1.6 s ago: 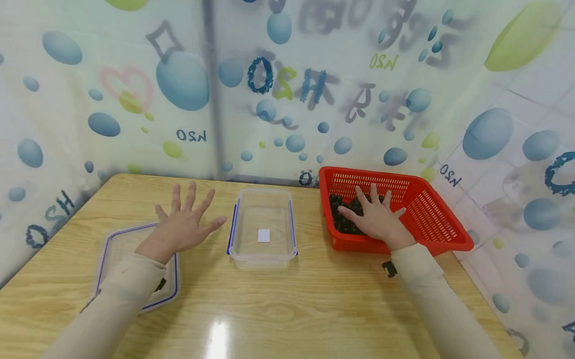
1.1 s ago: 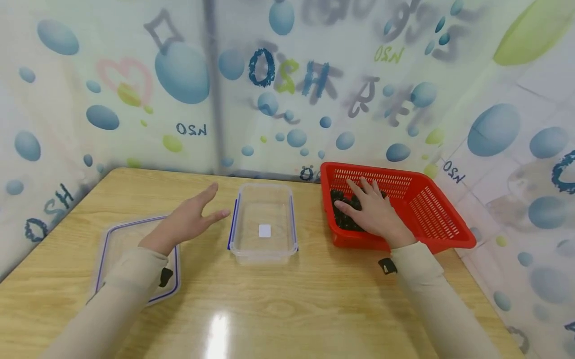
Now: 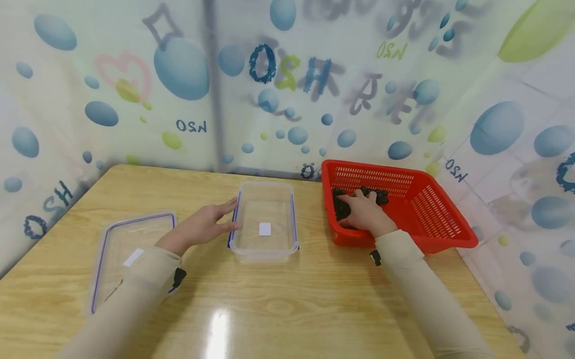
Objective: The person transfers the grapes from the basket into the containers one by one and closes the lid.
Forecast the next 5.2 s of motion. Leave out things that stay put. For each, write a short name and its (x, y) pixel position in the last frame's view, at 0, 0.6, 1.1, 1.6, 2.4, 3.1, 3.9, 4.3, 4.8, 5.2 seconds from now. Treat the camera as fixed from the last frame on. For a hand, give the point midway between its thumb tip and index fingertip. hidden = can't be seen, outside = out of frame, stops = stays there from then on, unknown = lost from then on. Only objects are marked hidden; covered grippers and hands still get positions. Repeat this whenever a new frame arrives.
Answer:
bunch of dark grapes: (343, 206) (344, 208) (344, 208) (346, 189) (264, 198) (262, 206) (262, 206) (266, 199) stops
bunch of dark grapes: (378, 197) (378, 197) (378, 197) (378, 197) (378, 197) (378, 197) (378, 197) (378, 197) (378, 197) (361, 198)
right hand: (334, 211) (337, 216) (341, 215) (340, 182) (262, 198) (255, 203) (253, 203) (299, 169) (353, 168) (353, 189)

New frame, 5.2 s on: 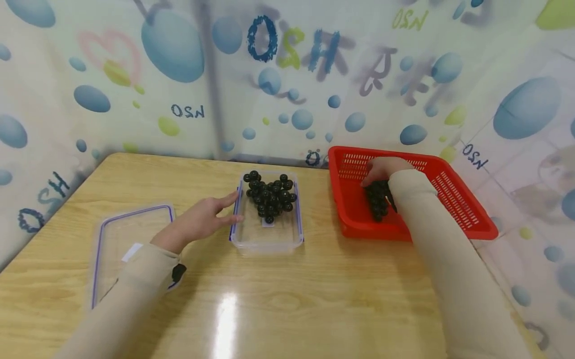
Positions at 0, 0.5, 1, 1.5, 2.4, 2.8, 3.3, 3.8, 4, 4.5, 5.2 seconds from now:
bunch of dark grapes: (378, 197) (379, 200) (388, 202) (372, 175) (285, 191) (277, 213) (266, 219) (262, 219) (261, 219) (262, 221) (260, 225)
right hand: (361, 177) (362, 186) (368, 192) (361, 165) (271, 190) (261, 213) (256, 229) (254, 225) (252, 216) (250, 219) (248, 229)

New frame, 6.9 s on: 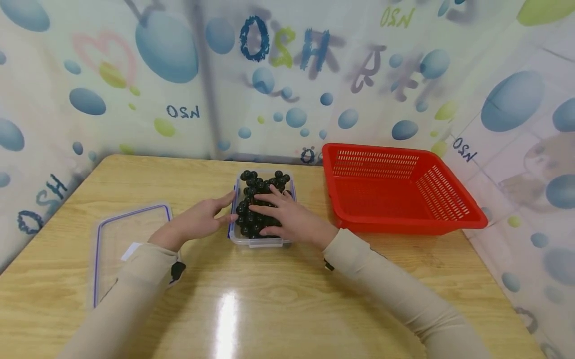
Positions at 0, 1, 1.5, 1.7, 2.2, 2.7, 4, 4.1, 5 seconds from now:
clear plastic lid with blue seal: (131, 253) (134, 256) (137, 255) (148, 239) (247, 189) (263, 193) (267, 156) (269, 165) (266, 193)
right hand: (250, 222) (166, 255) (178, 245) (187, 225) (275, 180) (290, 187) (303, 158) (306, 159) (292, 187)

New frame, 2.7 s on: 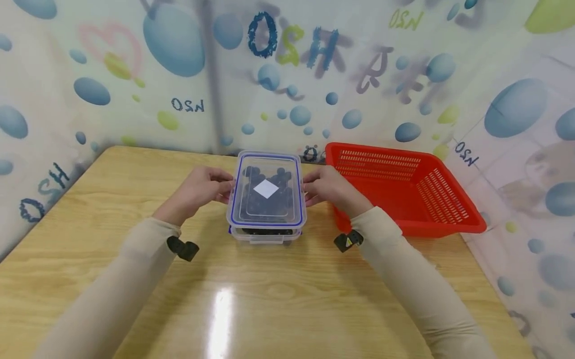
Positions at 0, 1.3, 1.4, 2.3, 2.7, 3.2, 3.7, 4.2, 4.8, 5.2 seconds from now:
clear plastic lid with blue seal: (266, 189) (272, 152) (273, 161) (269, 190) (267, 195) (266, 198) stops
left hand: (230, 183) (227, 158) (228, 162) (236, 177) (237, 182) (237, 186) (238, 190) (233, 184) (232, 194) (232, 195)
right hand: (293, 185) (308, 156) (310, 157) (295, 185) (291, 189) (287, 193) (287, 194) (287, 195) (291, 199) (292, 198)

